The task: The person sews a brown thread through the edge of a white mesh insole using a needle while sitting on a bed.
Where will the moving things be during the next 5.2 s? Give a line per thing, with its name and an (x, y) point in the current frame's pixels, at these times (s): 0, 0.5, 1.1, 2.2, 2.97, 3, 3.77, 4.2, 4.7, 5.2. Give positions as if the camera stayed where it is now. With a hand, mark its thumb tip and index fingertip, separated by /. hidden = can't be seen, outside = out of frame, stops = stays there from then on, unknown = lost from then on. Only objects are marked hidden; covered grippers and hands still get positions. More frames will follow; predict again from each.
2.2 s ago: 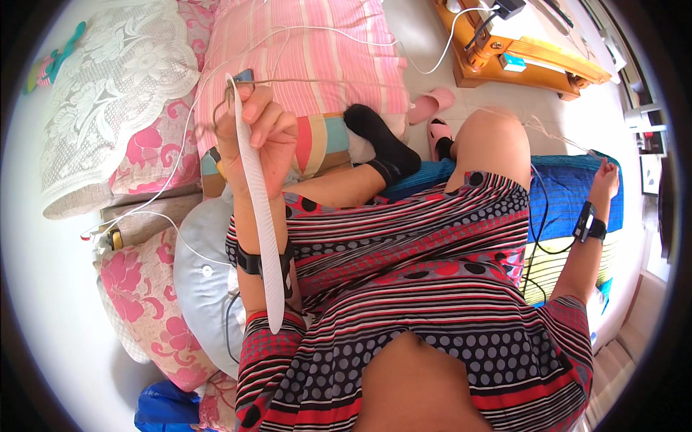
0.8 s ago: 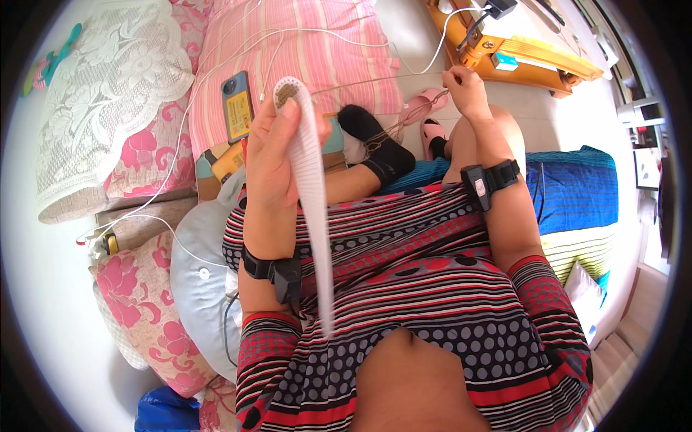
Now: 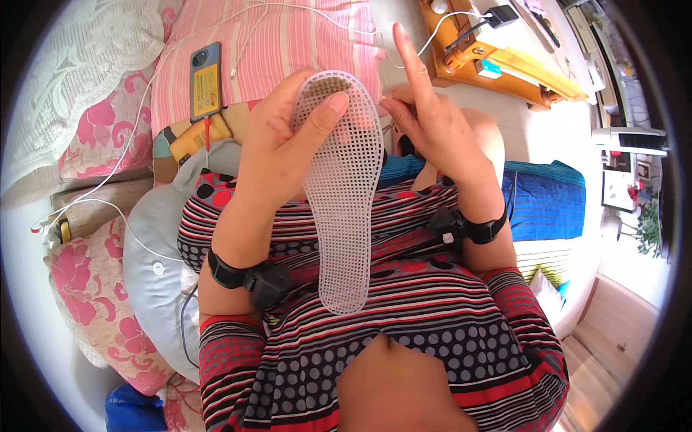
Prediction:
sewing needle: (382, 95) (371, 84) (368, 89) (368, 88) (367, 87) (367, 87) (368, 88) (367, 88) (368, 89) (349, 90)
left hand: (343, 100)/(350, 95) (347, 103)/(353, 98) (345, 100)/(353, 97) (345, 100)/(357, 96) (346, 101)/(357, 96) (346, 101)/(358, 96) (347, 104)/(362, 98) (342, 100)/(359, 91) (355, 106)/(368, 99) (350, 107)/(353, 101)
right hand: (393, 102)/(401, 38) (384, 100)/(379, 89) (373, 109)/(365, 96) (373, 106)/(364, 94) (374, 103)/(364, 93) (374, 103)/(364, 93) (372, 105)/(365, 94) (373, 105)/(365, 96) (372, 107)/(367, 97) (364, 96)/(358, 77)

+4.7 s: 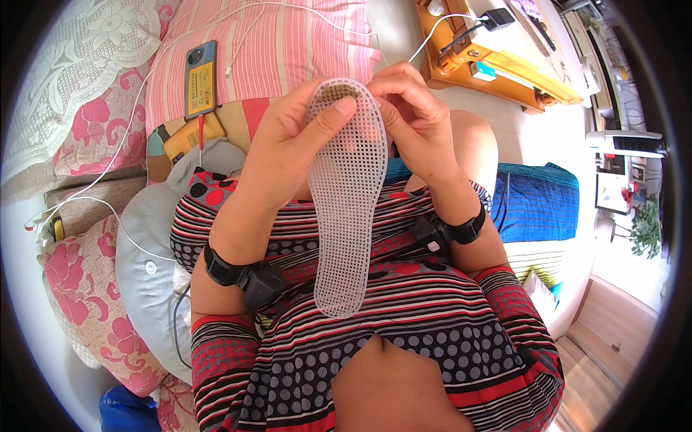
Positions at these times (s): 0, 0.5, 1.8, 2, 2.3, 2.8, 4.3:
white mesh insole: (346, 191) (336, 192) (294, 160) (317, 175) (322, 176) (327, 171) (325, 177)
sewing needle: (363, 89) (344, 90) hidden hidden hidden (448, 95) hidden
brown thread: hidden hidden (326, 82) (336, 73) (338, 78) (412, 106) (468, 106)
left hand: (349, 105)/(363, 99) (345, 106)/(348, 101) (284, 82)/(278, 81) (321, 91)/(322, 94) (324, 94)/(326, 96) (350, 111)/(346, 105) (331, 85)/(329, 83)
right hand: (367, 107)/(362, 96) (359, 96)/(353, 77) (600, 145)/(599, 137) (464, 107)/(458, 87) (367, 98)/(361, 95) (446, 126)/(444, 127) (480, 105)/(488, 90)

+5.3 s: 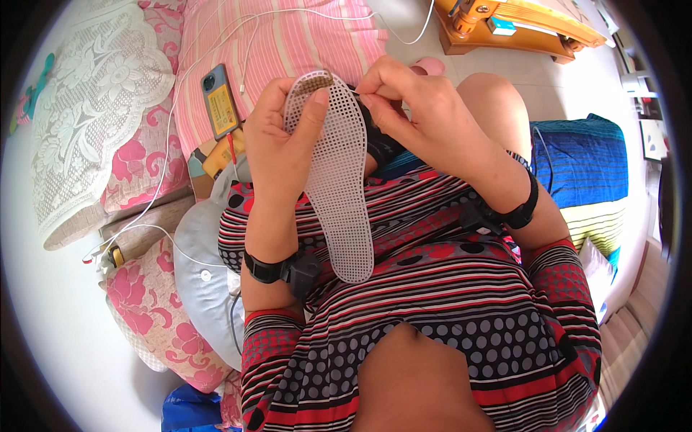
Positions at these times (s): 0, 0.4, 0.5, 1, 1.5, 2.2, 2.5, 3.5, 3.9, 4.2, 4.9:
white mesh insole: (336, 175) (341, 179) (341, 180) (347, 183) (343, 177) (352, 186) (352, 190) (325, 185) (315, 181) (321, 188) (351, 192)
sewing needle: (355, 92) (346, 93) (344, 99) (363, 98) (381, 85) (360, 84) (407, 39) (419, 65) (407, 40) (406, 63) (380, 82)
brown thread: (378, 127) (393, 110) (391, 107) (378, 94) (372, 91) (389, 115) (382, 93) (368, 106) (393, 98) stops
left hand: (325, 96)/(320, 87) (343, 105)/(338, 92) (340, 105)/(338, 92) (352, 113)/(352, 98) (336, 106)/(339, 93) (357, 116)/(362, 106) (356, 124)/(360, 110) (302, 106)/(318, 99) (290, 97)/(309, 82) (301, 103)/(321, 69) (334, 104)/(337, 94)
right hand: (370, 102)/(371, 94) (367, 100)/(369, 89) (366, 111)/(360, 100) (371, 102)/(368, 69) (389, 87)/(384, 91) (361, 72)/(349, 81) (424, 36)/(412, 36) (433, 84)/(418, 66) (424, 40)/(417, 61) (412, 60)/(416, 68) (398, 73)/(394, 69)

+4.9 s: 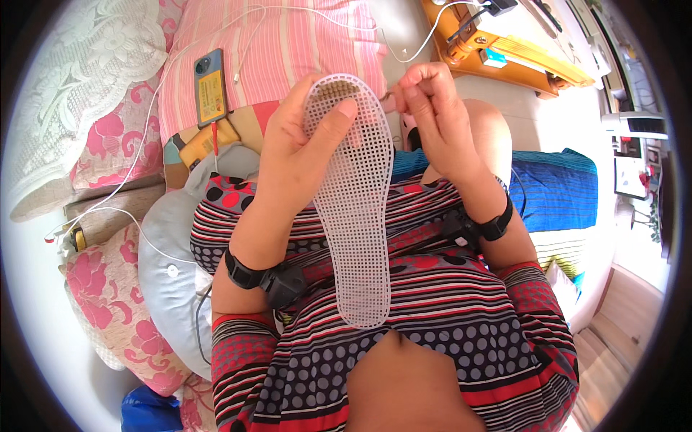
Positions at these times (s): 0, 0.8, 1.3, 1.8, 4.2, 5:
sewing needle: (389, 93) (375, 101) stops
right hand: (408, 87)/(405, 83) (382, 118)/(375, 107) (380, 117)/(377, 105) stops

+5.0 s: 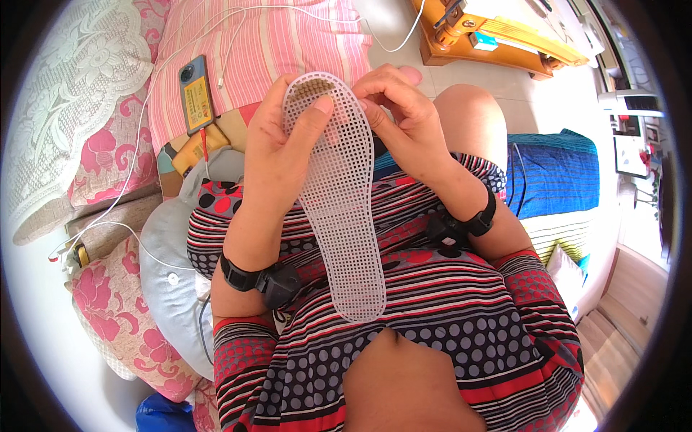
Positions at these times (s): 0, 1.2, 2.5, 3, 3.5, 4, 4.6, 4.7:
white mesh insole: (337, 192) (337, 193) (302, 161) (282, 150) (294, 159) (322, 160) (335, 166) (336, 167)
sewing needle: (353, 97) (338, 90) (313, 82) (556, 82) (453, 68) (308, 85) (346, 84) (341, 88)
brown thread: hidden hidden (306, 84) (460, 123) (438, 164) (306, 92) (314, 87) (315, 87)
left hand: (327, 98)/(330, 91) (334, 107)/(328, 99) (280, 87)/(274, 79) (259, 77)/(253, 63) (259, 75)/(257, 69) (292, 86)/(290, 76) (303, 93)/(300, 88) (303, 92)/(300, 89)
right hand: (357, 107)/(354, 98) (353, 84)/(361, 74) (322, 96)/(326, 88) (571, 110)/(562, 131) (462, 181)/(474, 169) (319, 95)/(330, 86) (356, 93)/(364, 74) (353, 98)/(359, 78)

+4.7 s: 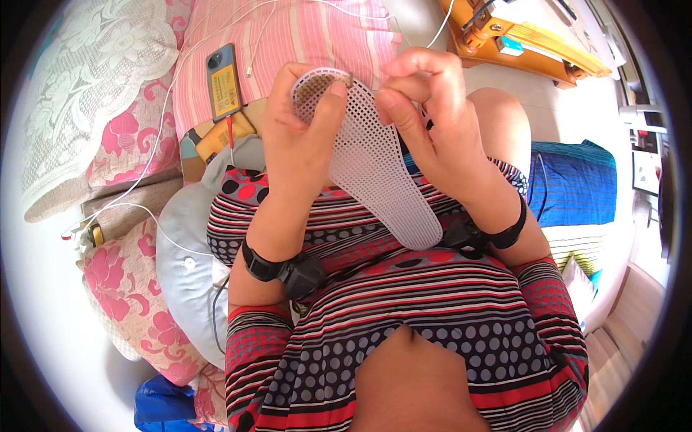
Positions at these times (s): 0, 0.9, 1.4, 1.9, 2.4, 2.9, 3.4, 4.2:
white mesh insole: (369, 160) (364, 150) (363, 153) (366, 161) (356, 155) (356, 154) (360, 157) (388, 166)
sewing needle: (378, 82) (356, 88) (358, 88) (356, 86) (352, 84) (349, 83) (350, 72) (408, 85)
brown thread: (353, 80) (352, 78) (358, 83) (379, 117) (363, 100) (360, 98) (370, 105) (406, 110)
left hand: (339, 84)/(336, 81) (339, 85)/(331, 81) (346, 91)/(334, 88) (352, 98)/(347, 95) (336, 89)/(335, 80) (339, 94)/(341, 77) (350, 96)/(350, 82) (384, 127)/(392, 117)
right hand: (389, 93)/(397, 73) (378, 102)/(369, 86) (387, 106)/(383, 94) (383, 101)/(379, 88) (378, 107)/(380, 93) (372, 105)/(371, 97) (372, 97)/(370, 94) (411, 97)/(418, 94)

